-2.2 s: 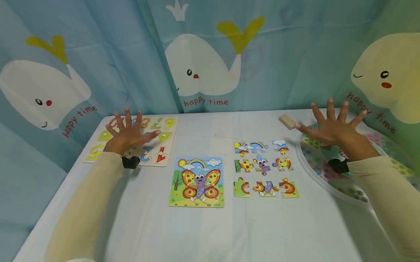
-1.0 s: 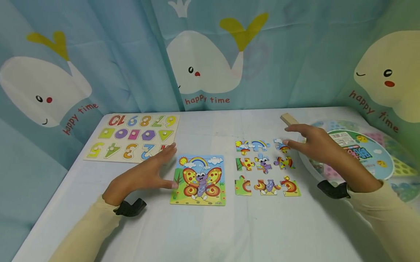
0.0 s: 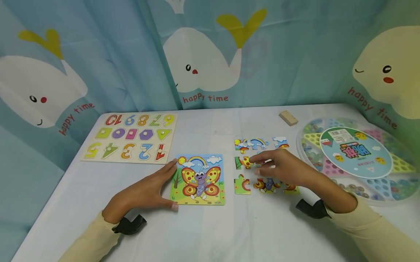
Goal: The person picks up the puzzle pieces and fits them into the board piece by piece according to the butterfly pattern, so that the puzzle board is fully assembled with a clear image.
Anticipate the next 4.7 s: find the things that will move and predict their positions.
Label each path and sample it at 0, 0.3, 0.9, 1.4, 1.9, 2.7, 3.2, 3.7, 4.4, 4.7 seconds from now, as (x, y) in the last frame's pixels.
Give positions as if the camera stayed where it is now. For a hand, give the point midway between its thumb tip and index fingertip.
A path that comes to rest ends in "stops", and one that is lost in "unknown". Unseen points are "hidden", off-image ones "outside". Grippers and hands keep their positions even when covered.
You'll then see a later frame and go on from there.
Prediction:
green corner puzzle piece: (242, 186) (242, 186) (242, 186) (242, 186) (241, 186) (242, 186) (237, 181) (223, 180) (199, 183) (192, 185)
right hand: (261, 168) (255, 176) (248, 182) (248, 183) (251, 183) (252, 179) (246, 174) (231, 173) (208, 176) (200, 177)

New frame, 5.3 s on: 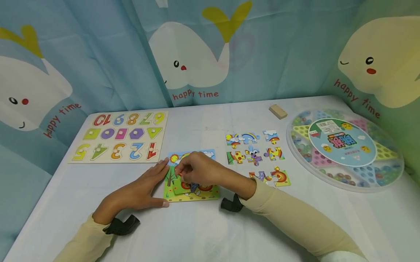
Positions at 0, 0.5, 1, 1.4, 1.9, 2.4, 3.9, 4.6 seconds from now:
right hand: (188, 178) (185, 178) (182, 180) (182, 181) (183, 182) (185, 178) (219, 170) (240, 166)

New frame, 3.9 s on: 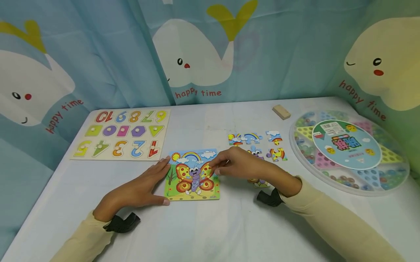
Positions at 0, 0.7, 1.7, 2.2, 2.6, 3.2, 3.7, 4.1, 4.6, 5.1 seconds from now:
butterfly lower body puzzle piece: (260, 183) (260, 183) (260, 183) (260, 183) (260, 183) (259, 179) (259, 179) (259, 178) (258, 179) (247, 176)
right hand: (220, 170) (243, 166) (268, 171) (267, 176) (263, 177) (262, 181) (263, 181) (263, 181) (262, 177) (253, 173)

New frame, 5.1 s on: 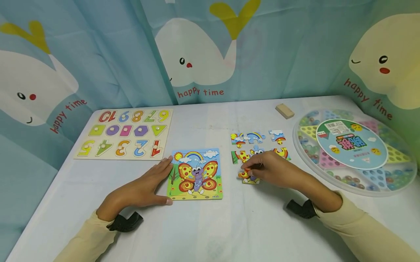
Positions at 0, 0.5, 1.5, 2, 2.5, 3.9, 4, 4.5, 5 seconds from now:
butterfly lower body puzzle piece: (250, 176) (242, 175) (216, 183) (203, 184) (197, 185) (196, 188) stops
right hand: (255, 173) (247, 171) (222, 179) (208, 180) (199, 180) (197, 185) stops

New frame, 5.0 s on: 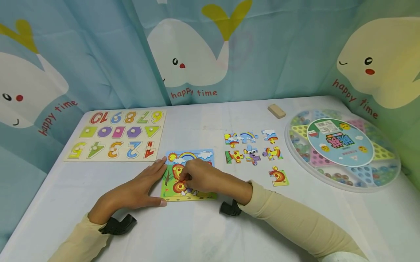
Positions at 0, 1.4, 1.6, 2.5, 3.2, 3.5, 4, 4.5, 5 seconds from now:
right hand: (190, 185) (206, 172) (211, 170) (232, 167) (250, 167) (260, 168) (277, 167) (284, 168) (283, 171)

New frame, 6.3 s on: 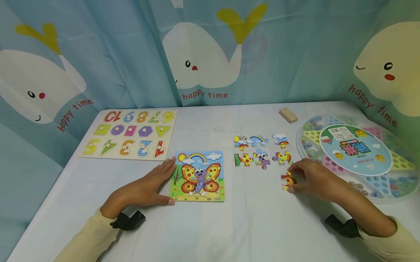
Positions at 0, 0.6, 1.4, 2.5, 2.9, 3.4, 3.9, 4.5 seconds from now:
orange wing corner puzzle piece: (289, 182) (288, 182) (286, 179) (254, 177) (243, 178) (230, 181) (220, 187) (213, 187)
right hand: (295, 182) (296, 176) (293, 172) (261, 171) (252, 172) (240, 174) (229, 180) (222, 180)

